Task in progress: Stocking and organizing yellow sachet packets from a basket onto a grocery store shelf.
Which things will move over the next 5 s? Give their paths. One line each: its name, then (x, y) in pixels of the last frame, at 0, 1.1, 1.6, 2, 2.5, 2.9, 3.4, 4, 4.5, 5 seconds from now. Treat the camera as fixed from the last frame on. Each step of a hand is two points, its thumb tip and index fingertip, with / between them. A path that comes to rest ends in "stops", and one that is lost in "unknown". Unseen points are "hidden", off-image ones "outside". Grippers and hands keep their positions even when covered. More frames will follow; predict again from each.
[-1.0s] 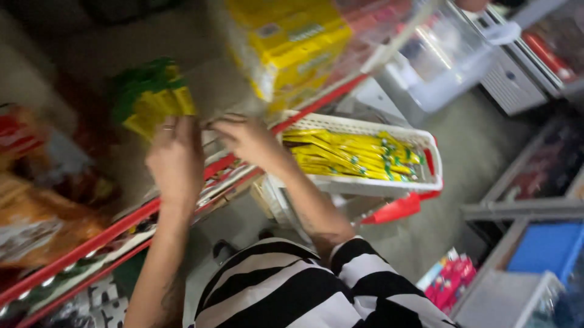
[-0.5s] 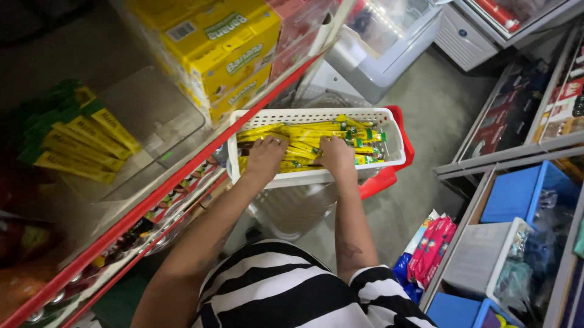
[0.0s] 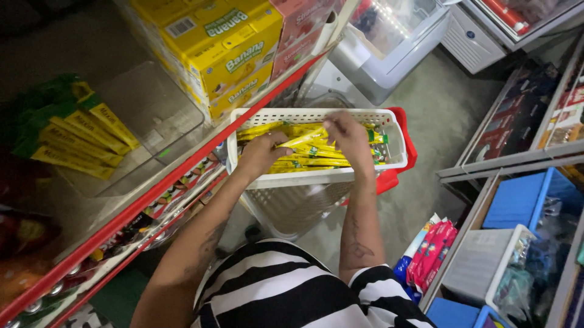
yellow sachet with green tip: (304, 138) (89, 151) (79, 149) (78, 149) hidden hidden hidden hidden hidden hidden
yellow sachet with green tip: hidden hidden hidden hidden hidden hidden (289, 136) (108, 128) (83, 141) (88, 136)
left hand: (290, 153)/(284, 145) (61, 169)/(45, 168) (69, 170)/(53, 160) (66, 168)/(57, 159) (70, 153)/(69, 165) (264, 145)/(266, 138) (279, 146)/(279, 132) (121, 145)/(104, 135) (116, 158)/(118, 167) (118, 157)/(115, 172)
right hand: (323, 132)/(325, 130) (83, 145)/(67, 132) (112, 162)/(107, 156) (111, 170)/(104, 167) (117, 158)/(118, 149) (294, 149)/(300, 142) (299, 137)/(304, 130) (114, 112)/(108, 99) (80, 129)/(62, 120) (103, 136)/(87, 126)

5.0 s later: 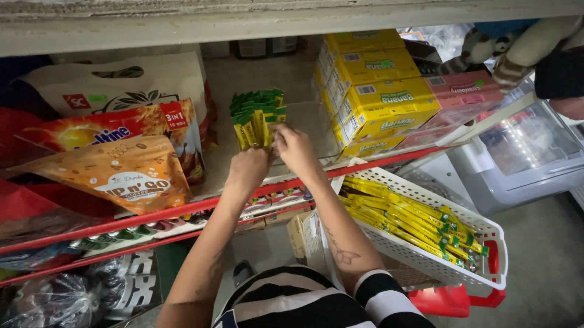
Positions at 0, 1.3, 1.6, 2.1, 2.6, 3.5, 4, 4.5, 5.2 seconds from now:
yellow sachet with green tip: hidden hidden (414, 201) (411, 196) (333, 159) (272, 132) (266, 129) hidden hidden
left hand: (274, 155)/(263, 163) (361, 193)/(369, 185) (381, 204)/(393, 194) (379, 194)/(385, 186) (298, 171)/(300, 164) (251, 155)/(257, 154) (248, 152)/(251, 147) (307, 165)/(308, 160) (378, 208)/(386, 196)
right hand: (277, 137)/(271, 126) (400, 196)/(402, 192) (425, 218)/(431, 203) (435, 203)/(438, 193) (370, 152)/(369, 146) (286, 123)/(285, 109) (265, 147)/(264, 139) (326, 155)/(325, 145) (396, 213)/(399, 204)

